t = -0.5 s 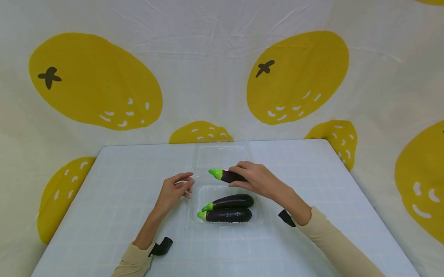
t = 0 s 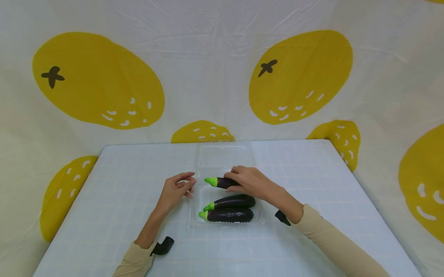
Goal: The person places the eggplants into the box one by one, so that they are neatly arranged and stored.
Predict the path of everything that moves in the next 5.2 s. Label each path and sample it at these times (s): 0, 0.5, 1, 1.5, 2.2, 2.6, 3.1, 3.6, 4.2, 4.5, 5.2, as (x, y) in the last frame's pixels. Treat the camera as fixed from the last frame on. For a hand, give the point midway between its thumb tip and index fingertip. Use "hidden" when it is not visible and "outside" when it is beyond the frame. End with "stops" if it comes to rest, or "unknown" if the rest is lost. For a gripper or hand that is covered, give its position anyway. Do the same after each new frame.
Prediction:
left hand: (193, 180) (193, 179) (194, 179) (193, 180) (192, 177) (191, 172) (190, 166) (190, 161) stops
right hand: (225, 188) (223, 191) (223, 192) (228, 189) (246, 178) (252, 169) (253, 161) (253, 155) stops

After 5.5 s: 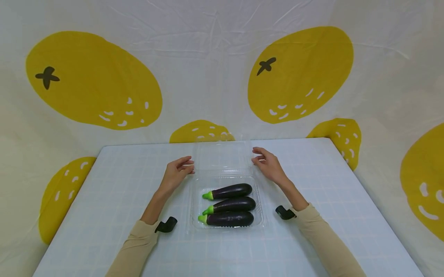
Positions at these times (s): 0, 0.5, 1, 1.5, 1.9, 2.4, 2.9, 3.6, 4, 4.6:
clear plastic clamshell box: (225, 187) (225, 186) (225, 183) (225, 181) (225, 181) (225, 182) (225, 183) (226, 188) (226, 193) (227, 196)
left hand: (190, 162) (189, 163) (190, 162) (190, 162) (189, 164) (189, 165) (189, 167) (188, 172) (186, 175) (186, 181)
right hand: (253, 155) (253, 153) (254, 153) (255, 153) (257, 155) (257, 158) (258, 160) (261, 167) (262, 173) (265, 179)

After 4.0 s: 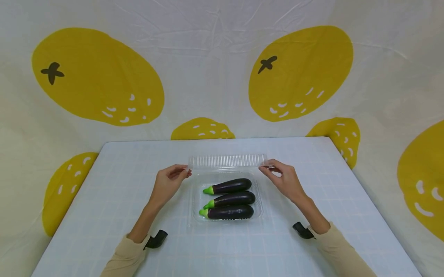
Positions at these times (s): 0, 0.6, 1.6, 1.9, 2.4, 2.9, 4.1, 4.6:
left hand: (187, 171) (187, 177) (189, 188) (188, 191) (187, 203) (188, 225) (187, 227) (186, 221)
right hand: (261, 170) (264, 176) (263, 186) (263, 190) (265, 198) (265, 208) (267, 222) (267, 218)

